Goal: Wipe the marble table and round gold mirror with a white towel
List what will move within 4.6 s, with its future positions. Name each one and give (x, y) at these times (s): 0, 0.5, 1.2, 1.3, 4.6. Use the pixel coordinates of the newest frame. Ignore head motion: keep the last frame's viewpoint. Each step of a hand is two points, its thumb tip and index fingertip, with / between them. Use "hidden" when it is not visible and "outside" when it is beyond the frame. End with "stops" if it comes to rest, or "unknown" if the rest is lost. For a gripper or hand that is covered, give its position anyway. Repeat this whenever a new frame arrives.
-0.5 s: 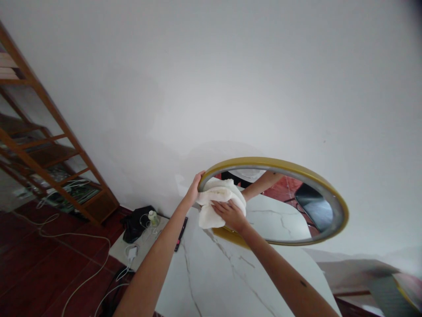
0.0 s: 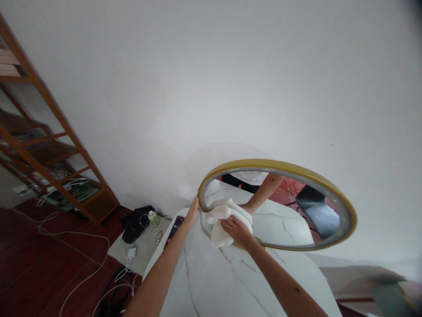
white towel: (228, 225) (220, 218) (253, 249) (255, 251) (347, 227)
left hand: (199, 195)/(203, 194) (198, 197)/(203, 196) (197, 197)/(201, 197) (197, 197)/(201, 196) (356, 209)/(360, 200)
right hand: (228, 229)/(218, 224) (224, 223)/(214, 216) (259, 254)/(245, 246) (261, 257)/(246, 247) (332, 237)/(340, 224)

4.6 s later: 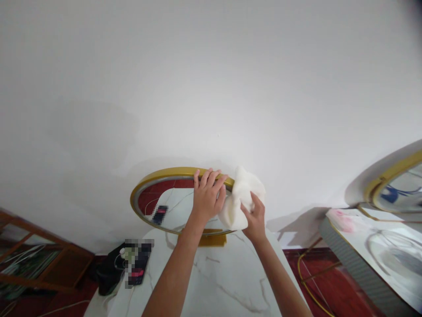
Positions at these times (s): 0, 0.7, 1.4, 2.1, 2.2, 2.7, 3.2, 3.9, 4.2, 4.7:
white towel: (243, 197) (245, 212) (246, 216) (244, 210) (244, 214) (240, 233) (236, 244) (221, 246) (207, 245) (204, 260)
left hand: (224, 186)/(229, 177) (225, 185)/(229, 176) (225, 186)/(229, 176) (225, 237)/(226, 238) (222, 237)/(222, 237) (214, 232)/(215, 232) (212, 232)/(214, 233) (188, 237)/(188, 235) (187, 237)/(189, 234) (186, 254)/(185, 250)
right hand: (237, 210)/(235, 198) (244, 225)/(242, 211) (243, 230)/(243, 215) (241, 225)/(241, 212) (241, 227)/(241, 214) (245, 247)/(240, 230) (243, 253)/(230, 234) (229, 253)/(215, 235) (213, 252)/(202, 236) (207, 279)/(195, 256)

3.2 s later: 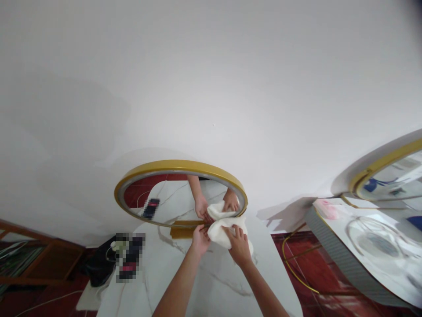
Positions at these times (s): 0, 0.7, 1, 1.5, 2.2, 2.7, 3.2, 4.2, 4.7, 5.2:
white towel: (229, 236) (214, 238) (200, 237) (197, 252) (187, 281) (189, 264) (192, 258) hidden hidden (192, 284)
left hand: (205, 225)/(207, 225) (180, 230)/(181, 228) (179, 230)/(181, 227) (179, 246)/(178, 243) (179, 295)/(182, 272) (185, 275)/(184, 254) (188, 264)/(188, 246) unknown
right hand: (236, 243)/(223, 226) (222, 245)/(208, 228) (206, 243)/(195, 229) (200, 269)/(188, 248) (188, 302)/(193, 274) (190, 280)/(193, 256) (192, 270)/(194, 248) unknown

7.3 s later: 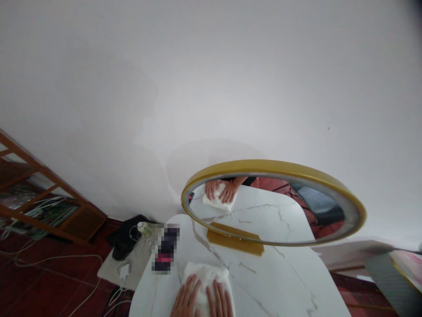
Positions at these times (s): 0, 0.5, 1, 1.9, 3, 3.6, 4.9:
white towel: (206, 290) (200, 265) (199, 252) (200, 295) outside (308, 295) (339, 310)
left hand: (194, 304)/(200, 283) (193, 266)/(195, 248) (193, 248)/(196, 232) (189, 298)/(193, 276) outside/(300, 314) (297, 299)/(296, 276) (328, 313)/(328, 288)
right hand: (205, 305)/(209, 285) (195, 287)/(201, 264) (195, 266)/(206, 249) outside/(202, 287) outside outside/(310, 289) outside/(343, 307)

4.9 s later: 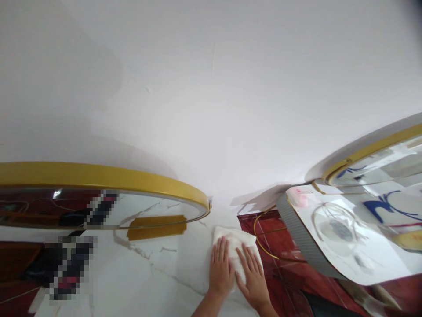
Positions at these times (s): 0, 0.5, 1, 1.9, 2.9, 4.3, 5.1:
white towel: (235, 254) (216, 287) (153, 301) (108, 272) (114, 270) (146, 271) (140, 284)
left hand: (227, 261)/(228, 242) (202, 308)/(210, 280) outside/(140, 299) (101, 277)/(99, 258) (107, 271)/(109, 250) (139, 273)/(143, 253) (129, 290)/(134, 270)

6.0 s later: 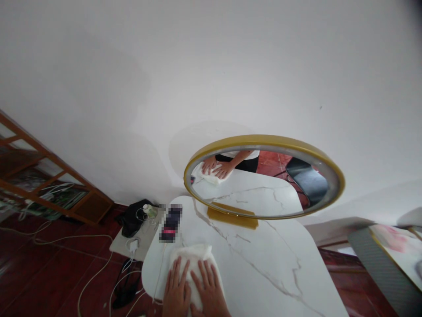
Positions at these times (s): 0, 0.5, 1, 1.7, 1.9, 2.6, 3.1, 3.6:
white towel: (193, 275) (225, 267) (229, 248) (233, 248) (240, 268) (252, 266) (251, 249) (261, 266)
left hand: (184, 283)/(189, 263) (214, 274)/(222, 255) (220, 251)/(227, 235) (224, 251)/(230, 235) (233, 272)/(237, 253) (244, 270)/(248, 251) (242, 252)/(248, 236) (250, 271)/(256, 254)
right hand: (194, 308)/(194, 274) (222, 295)/(224, 268) (228, 268)/(229, 245) (231, 267)/(233, 246) (240, 292)/(242, 266) (252, 290)/(254, 263) (252, 270)/(253, 246) (264, 292)/(263, 264)

